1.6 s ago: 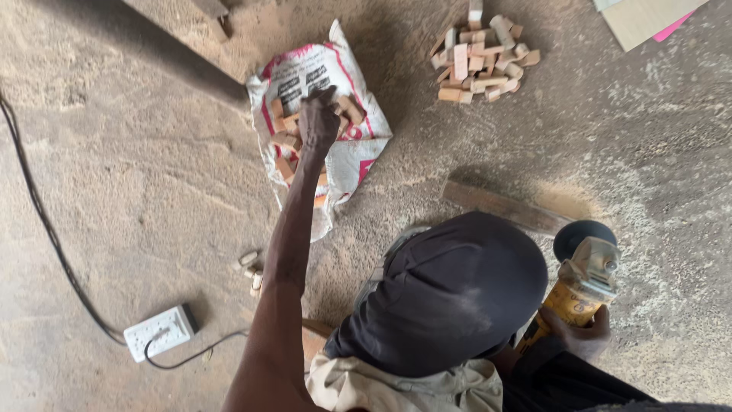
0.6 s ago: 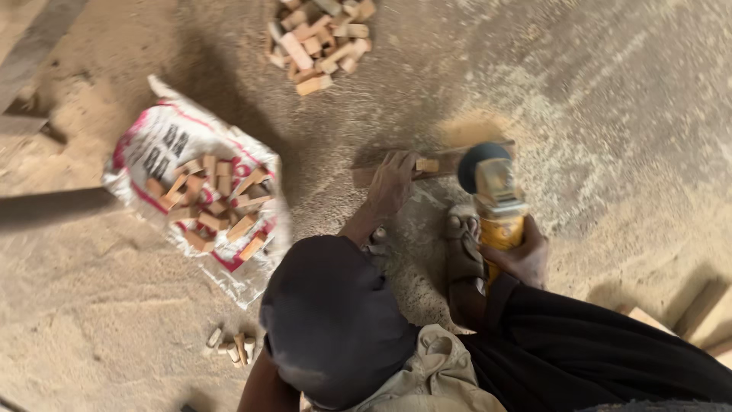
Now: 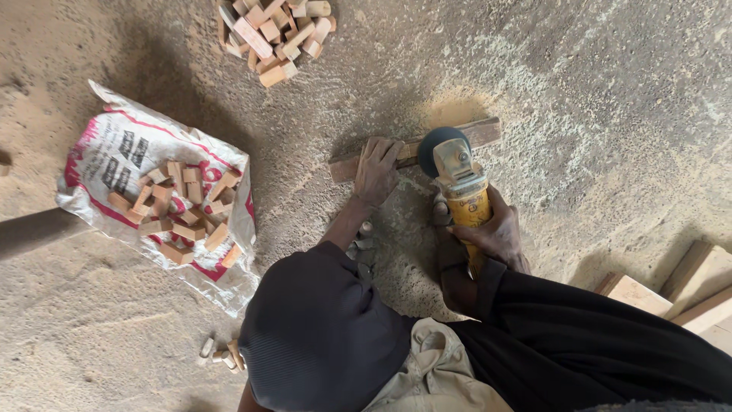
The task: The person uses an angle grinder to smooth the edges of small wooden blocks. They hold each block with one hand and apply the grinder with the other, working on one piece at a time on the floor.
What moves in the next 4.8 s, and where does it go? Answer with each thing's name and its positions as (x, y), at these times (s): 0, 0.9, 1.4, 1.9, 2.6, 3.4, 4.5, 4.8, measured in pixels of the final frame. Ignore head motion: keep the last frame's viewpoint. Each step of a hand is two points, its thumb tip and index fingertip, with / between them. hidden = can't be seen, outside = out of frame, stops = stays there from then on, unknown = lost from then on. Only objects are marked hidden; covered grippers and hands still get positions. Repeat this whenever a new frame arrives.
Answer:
yellow angle grinder: (462, 188) (465, 185) (455, 182) (475, 191) (459, 187) (472, 184) (467, 196) (479, 192)

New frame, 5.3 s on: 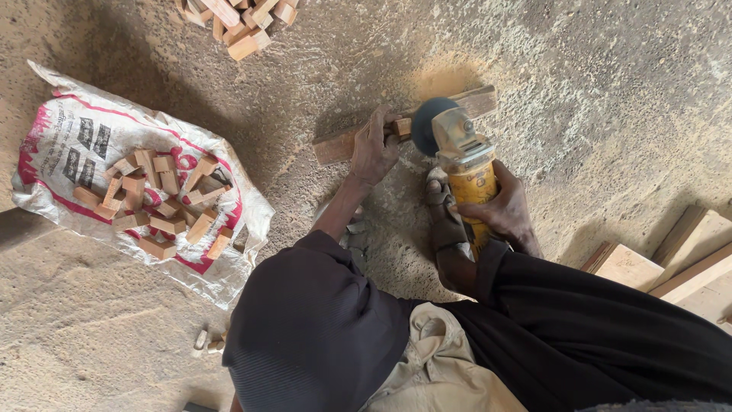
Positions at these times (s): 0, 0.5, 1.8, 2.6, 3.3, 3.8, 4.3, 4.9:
yellow angle grinder: (467, 164) (462, 161) (481, 165) (454, 163) (481, 165) (468, 167) (476, 164) (466, 165)
left hand: (394, 131)/(392, 96) (392, 132)/(388, 96) (390, 137)/(399, 115) (390, 133)/(386, 100) (386, 133)/(393, 115) stops

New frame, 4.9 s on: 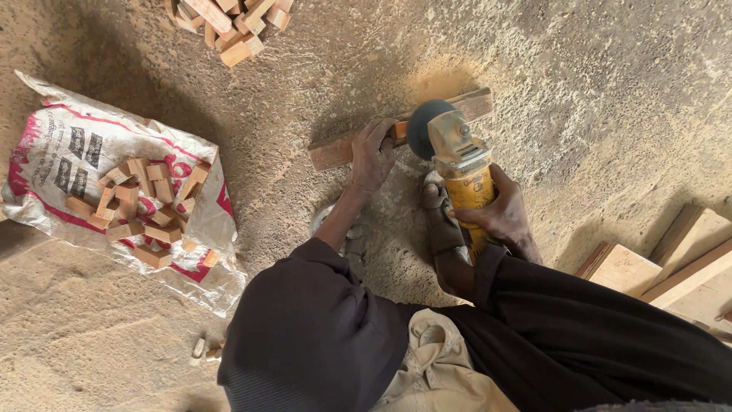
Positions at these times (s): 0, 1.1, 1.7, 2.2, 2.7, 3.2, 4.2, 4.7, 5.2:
yellow angle grinder: (463, 167) (466, 165) (471, 168) (482, 166) (455, 170) (454, 170) (479, 172) stops
right hand: (452, 212)/(464, 173) (455, 211)/(467, 171) (461, 213)/(472, 174) (468, 209)/(483, 173) (452, 217)/(462, 179) (451, 217)/(462, 178) (466, 213)/(479, 175) stops

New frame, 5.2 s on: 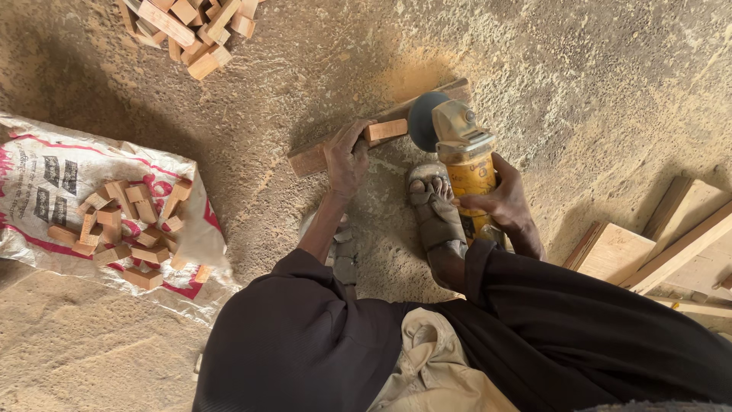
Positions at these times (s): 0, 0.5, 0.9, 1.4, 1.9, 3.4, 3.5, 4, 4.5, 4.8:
yellow angle grinder: (467, 157) (466, 159) (447, 162) (435, 165) (436, 163) (442, 160) (449, 156) (457, 156) (444, 156) (438, 157)
small wooden block: (387, 129) (386, 127) (376, 128) (367, 130) (367, 131) (376, 132) (379, 129) (375, 125) stops
right hand: (456, 200)/(468, 165) (456, 202)/(466, 164) (447, 210)/(456, 168) (434, 213)/(444, 170) (437, 210)/(445, 166) (441, 208)/(450, 164) (444, 203)/(452, 163) (445, 203)/(457, 162) (442, 205)/(450, 164) (439, 207)/(446, 163)

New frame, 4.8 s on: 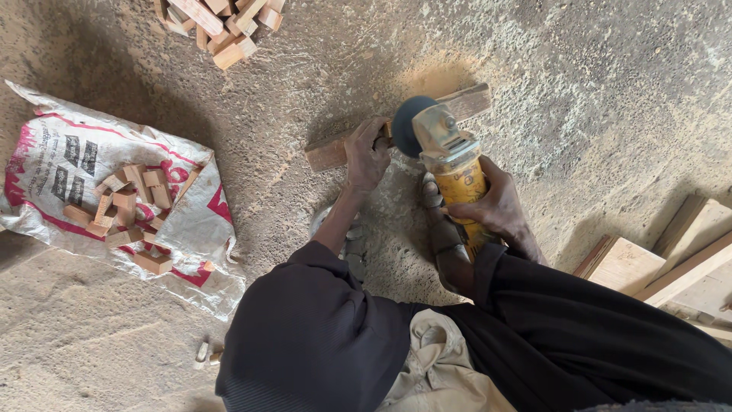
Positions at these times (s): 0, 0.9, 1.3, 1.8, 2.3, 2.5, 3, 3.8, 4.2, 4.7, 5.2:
yellow angle grinder: (452, 161) (464, 156) (474, 156) (469, 157) (457, 159) (457, 161) (460, 158) (465, 155) (480, 161) (470, 163) (457, 167)
left hand: (380, 138)/(387, 118) (379, 140)/(387, 119) (378, 137)/(385, 117) (378, 141)/(383, 117) (378, 139)/(385, 118) (379, 138)/(385, 117) (380, 132)/(386, 115) (374, 139)/(377, 116) (375, 139)/(368, 106) (381, 136)/(384, 111) (377, 146)/(389, 120)
right hand: (450, 211)/(459, 168) (451, 204)/(462, 163) (459, 203)/(474, 163) (458, 202)/(472, 165) (453, 209)/(464, 167) (449, 208)/(460, 167) (452, 205)/(462, 163) (457, 202)/(470, 164) (465, 205)/(479, 168) (460, 209)/(473, 171) (448, 212)/(467, 167)

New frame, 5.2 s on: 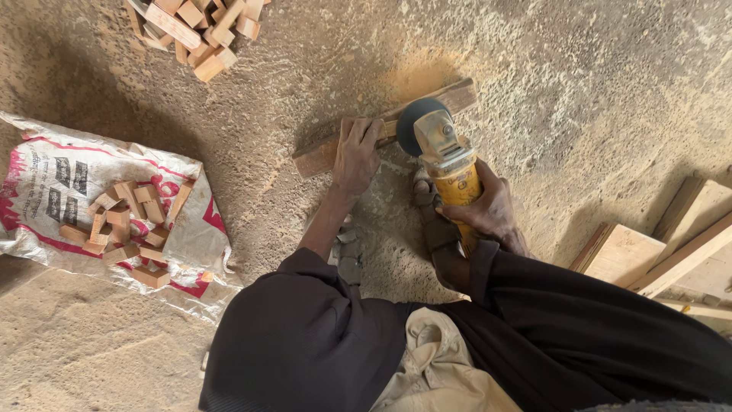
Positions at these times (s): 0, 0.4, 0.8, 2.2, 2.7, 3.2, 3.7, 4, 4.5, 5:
yellow angle grinder: (450, 162) (451, 163) (445, 161) (473, 161) (459, 163) (461, 166) (468, 164) (466, 166) (469, 170) (475, 169)
left hand: (369, 146)/(378, 120) (368, 143)/(380, 117) (369, 141)/(383, 116) (372, 150)/(381, 121) (372, 132)/(376, 116) (380, 137)/(379, 117) (371, 138)/(379, 114) (369, 133)/(374, 113) stops
right hand: (443, 208)/(459, 163) (443, 207)/(458, 162) (437, 206)/(452, 159) (455, 204)/(473, 167) (453, 211)/(461, 171) (453, 213)/(460, 168) (454, 213)/(465, 166) (453, 216)/(465, 168) (456, 221)/(466, 169) (463, 219)/(472, 170)

